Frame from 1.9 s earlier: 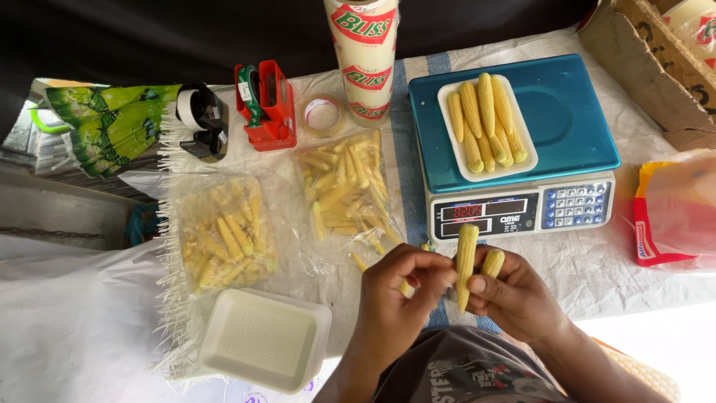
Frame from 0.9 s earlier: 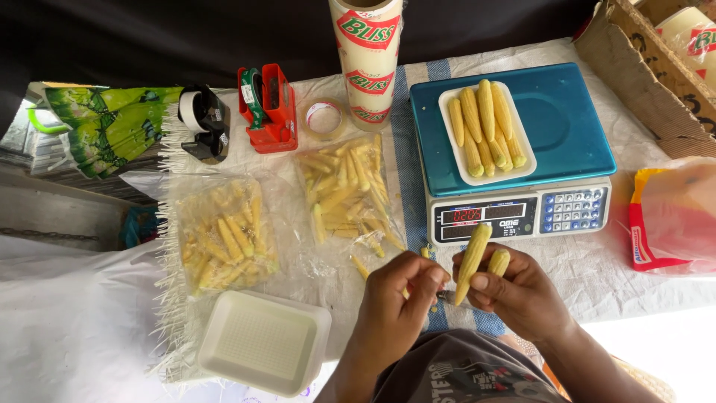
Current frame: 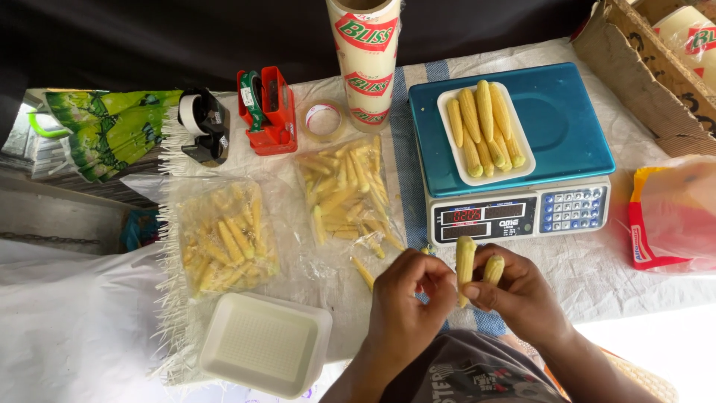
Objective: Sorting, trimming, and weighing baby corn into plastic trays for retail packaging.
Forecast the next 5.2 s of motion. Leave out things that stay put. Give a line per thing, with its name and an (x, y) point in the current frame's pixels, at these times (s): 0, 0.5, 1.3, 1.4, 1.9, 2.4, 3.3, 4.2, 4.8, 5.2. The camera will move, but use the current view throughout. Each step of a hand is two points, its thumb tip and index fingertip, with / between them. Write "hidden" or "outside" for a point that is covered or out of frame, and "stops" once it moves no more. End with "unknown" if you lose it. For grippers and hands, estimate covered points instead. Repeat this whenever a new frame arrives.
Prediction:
medium baby corn with a pale blunt end: (464, 269) (468, 264) (470, 269) (479, 262) (516, 234) (504, 228) (467, 208) (444, 219) (451, 198) (453, 204)
tapered baby corn: (492, 272) (498, 272) (502, 278) (511, 273) (543, 249) (535, 243) (549, 241) (471, 252) (485, 230) (490, 235)
left hand: (449, 277)/(444, 284) (410, 262)/(425, 285) (426, 235)/(431, 242) (405, 204)/(411, 234) (423, 162)/(441, 146) (447, 134)/(436, 147) (456, 190)/(477, 183) (477, 232)/(469, 230) (480, 206)/(483, 202) (488, 213)/(482, 210)
right hand: (466, 289)/(465, 277) (460, 287)/(481, 274) (464, 290)/(482, 278) (473, 283)/(487, 271) (508, 254)/(517, 243) (495, 248)/(511, 238) (522, 249)/(509, 233) (478, 272)/(463, 262) (498, 240)/(490, 238) (507, 223)/(508, 225)

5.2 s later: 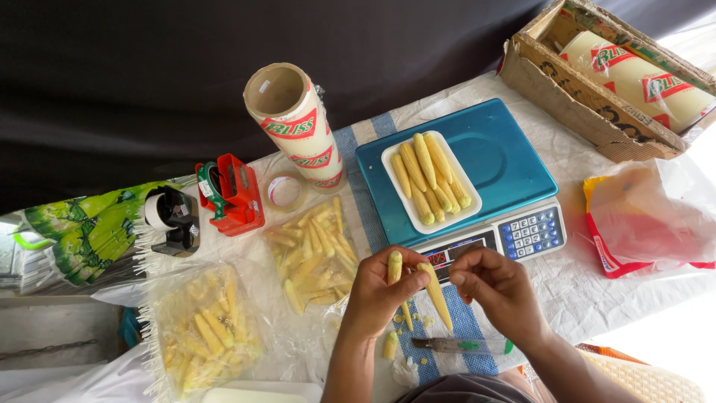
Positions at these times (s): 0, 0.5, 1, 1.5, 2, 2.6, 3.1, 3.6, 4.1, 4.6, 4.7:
medium baby corn with a pale blunt end: (395, 270) (395, 288) (393, 293) (397, 305) (384, 299) (373, 284) (393, 285) (409, 256) (404, 176) stops
tapered baby corn: (435, 294) (435, 286) (434, 299) (435, 313) (426, 304) (409, 290) (430, 278) (445, 268) (462, 239) (470, 233) (468, 230)
left hand: (428, 274)/(425, 269) (429, 294)/(431, 279) (427, 300)/(425, 283) (429, 310)/(435, 291) (427, 302)/(414, 290) (397, 281)/(386, 243) (419, 283)/(419, 272) (433, 256)/(426, 231) (403, 164)/(394, 158) stops
right hand: (452, 276)/(454, 277) (441, 301)/(445, 291) (438, 323)/(448, 313) (459, 304)/(461, 310) (434, 319)/(441, 315) (429, 319)/(446, 334) (439, 316)/(466, 327) (450, 287)/(449, 280) (457, 257)/(460, 248) (465, 248)/(470, 241) (464, 245)/(469, 236)

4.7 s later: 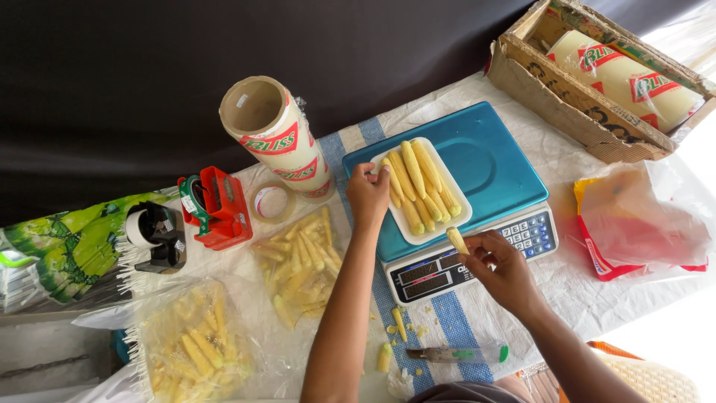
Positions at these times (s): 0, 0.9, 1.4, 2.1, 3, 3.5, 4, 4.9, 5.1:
tapered baby corn: (459, 243) (411, 211) (421, 209) stops
large thick baby corn: hidden hidden hidden hidden hidden hidden (331, 315) (382, 346) (382, 335)
small thin baby corn: hidden hidden hidden hidden hidden hidden (342, 319) (411, 342) (424, 330)
left hand: (388, 170)/(377, 169) (420, 222)/(411, 218) (415, 218)/(418, 209) (336, 365)/(327, 370) (325, 295)/(303, 282) (332, 298)/(302, 287) (349, 331)/(326, 324) (372, 369)/(392, 357) (370, 361)/(390, 335)
right hand: (455, 259)/(460, 249) (452, 265)/(448, 256) (459, 266)/(452, 257) (414, 364)/(429, 369) (375, 333)/(371, 328) (372, 323)/(367, 321) (376, 326)/(371, 324) (403, 341)/(388, 328) (408, 331)/(395, 323)

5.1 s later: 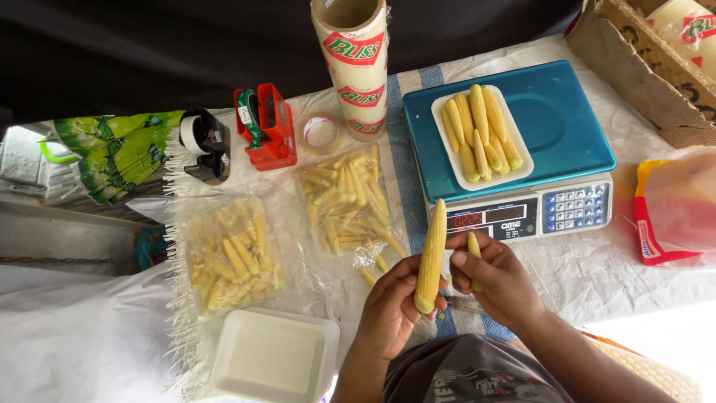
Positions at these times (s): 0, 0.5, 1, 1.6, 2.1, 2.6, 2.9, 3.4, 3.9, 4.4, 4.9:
large thick baby corn: (431, 256) (440, 243) (453, 244) (458, 244) (460, 244) (454, 231) (458, 236) (486, 241) (494, 251) (468, 253) (461, 264)
small thin baby corn: (474, 257) (502, 259) (501, 252) (511, 250) (513, 246) (506, 258) (514, 243) (518, 235) (533, 254) (580, 234) (519, 275)
left hand: (416, 277)/(437, 258) (431, 275)/(430, 239) (452, 281)/(443, 250) (450, 278)/(448, 245) (452, 275)/(454, 248) (456, 269)/(445, 239) (458, 271)/(450, 242) (488, 276)/(469, 254) (434, 249)/(415, 198) (438, 276)/(434, 248) (470, 277)/(470, 249)
right hand: (457, 256)/(445, 248) (467, 262)/(470, 257) (469, 256)/(468, 244) (477, 247)/(478, 255) (480, 245)/(476, 242) (469, 254)/(470, 257) (478, 245)/(473, 237) (492, 234)/(485, 229) (521, 251)/(497, 228) (568, 228)/(571, 232) (473, 276)/(475, 259)

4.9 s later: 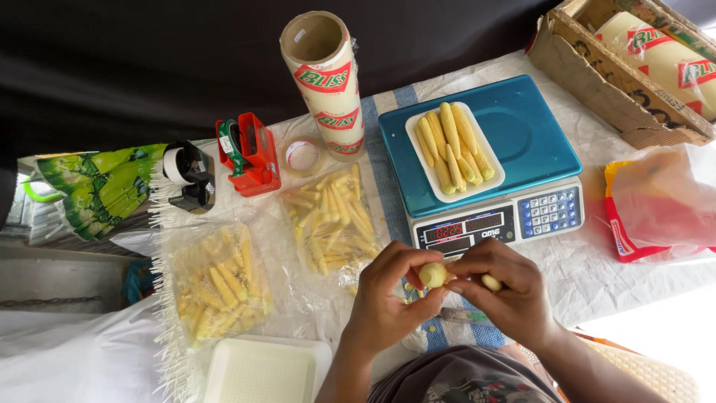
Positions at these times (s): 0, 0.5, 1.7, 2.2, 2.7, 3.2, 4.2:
large thick baby corn: (436, 275) (432, 274) (447, 277) (469, 248) (469, 245) (490, 214) (508, 197)
small thin baby corn: (491, 282) (501, 245) (475, 270) (493, 251) (524, 251) (512, 242) (531, 196)
left hand: (444, 288)/(442, 260) (405, 275)/(414, 245) (446, 292)/(449, 279) (444, 281)/(463, 258) (455, 264)/(455, 250) (488, 246)/(481, 232) (485, 181)/(511, 174)
right hand: (449, 287)/(449, 270) (482, 243)/(467, 252) (455, 271)/(447, 271) (478, 256)/(473, 250) (498, 247)/(494, 235) (492, 244)/(490, 240) (521, 205)/(515, 198)

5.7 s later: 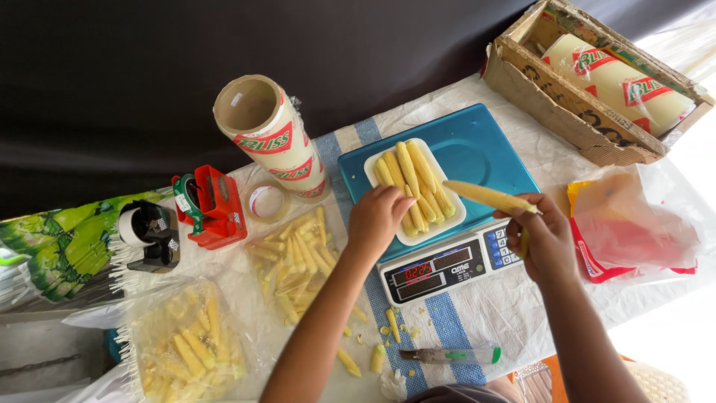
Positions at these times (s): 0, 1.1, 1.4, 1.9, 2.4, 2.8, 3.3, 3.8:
large thick baby corn: (490, 198) (443, 196) (445, 195) (470, 186) (471, 196) (450, 172) stops
small thin baby corn: (524, 240) hidden hidden (509, 207) (506, 208) (491, 215) (463, 205) (471, 185)
left hand: (413, 201)/(402, 200) (432, 171)/(439, 178) (421, 179)/(432, 181) (431, 179)/(437, 177) (455, 199)/(469, 181) (443, 183)/(451, 156) stops
right hand: (516, 210)/(517, 202) (452, 226)/(457, 209) (448, 217)/(461, 206) (488, 199)/(493, 193) (481, 202)/(486, 196) (466, 210)/(467, 204) (450, 215)/(454, 201) (489, 189)/(482, 178)

